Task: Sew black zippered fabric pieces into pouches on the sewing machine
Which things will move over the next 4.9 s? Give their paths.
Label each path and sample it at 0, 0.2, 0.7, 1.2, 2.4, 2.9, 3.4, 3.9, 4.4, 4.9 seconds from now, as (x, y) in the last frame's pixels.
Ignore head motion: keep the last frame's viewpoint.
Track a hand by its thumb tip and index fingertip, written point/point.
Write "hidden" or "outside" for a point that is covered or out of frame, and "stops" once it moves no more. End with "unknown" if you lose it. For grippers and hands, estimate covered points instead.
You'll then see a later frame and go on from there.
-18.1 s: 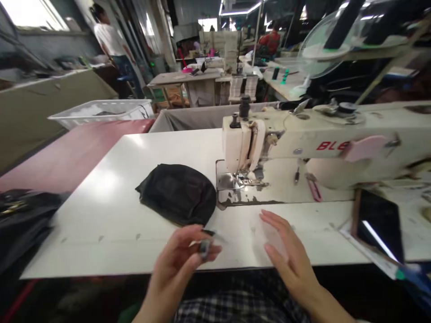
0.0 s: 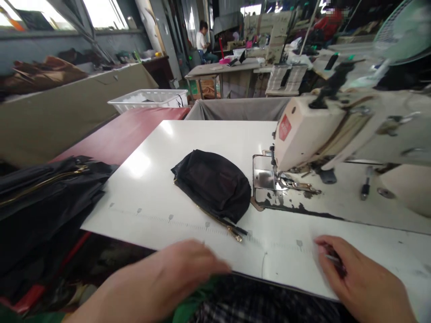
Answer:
black zippered fabric pouch: (213, 186) (205, 176) (211, 199) (210, 201) (228, 177) (227, 178) (226, 177) (226, 179) (229, 179) (226, 182)
pink thread snips: (333, 259) (327, 252) (272, 234) (272, 234) (289, 215) (291, 213) (290, 214) (355, 218) (369, 204) (369, 204)
right hand: (319, 251)/(317, 242) (326, 250)/(319, 241) (285, 235)/(263, 217) (278, 225)/(259, 220) (290, 200)/(276, 187) (291, 199)/(277, 187) (297, 202)/(277, 188) (346, 211)/(338, 201) (291, 214)/(283, 206) (290, 204)/(283, 196)

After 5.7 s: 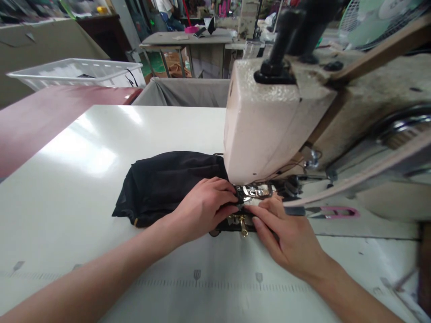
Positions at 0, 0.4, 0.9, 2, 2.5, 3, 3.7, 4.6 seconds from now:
black zippered fabric pouch: (175, 188) (174, 187) (175, 183) (182, 173) (182, 172) (182, 172) (185, 175) (175, 193)
left hand: (239, 206)/(240, 206) (234, 208)/(244, 206) (229, 204)/(239, 203) (228, 197)/(234, 199) (229, 195)/(239, 192) (228, 194)/(239, 192) (229, 195)/(238, 193) (204, 234)/(216, 242)
right hand: (257, 219)/(244, 209) (255, 216)/(244, 208) (252, 212)/(243, 200) (265, 208)/(259, 209) (273, 204)/(261, 201) (274, 204)/(260, 199) (274, 206)/(261, 203) (275, 202)/(262, 199)

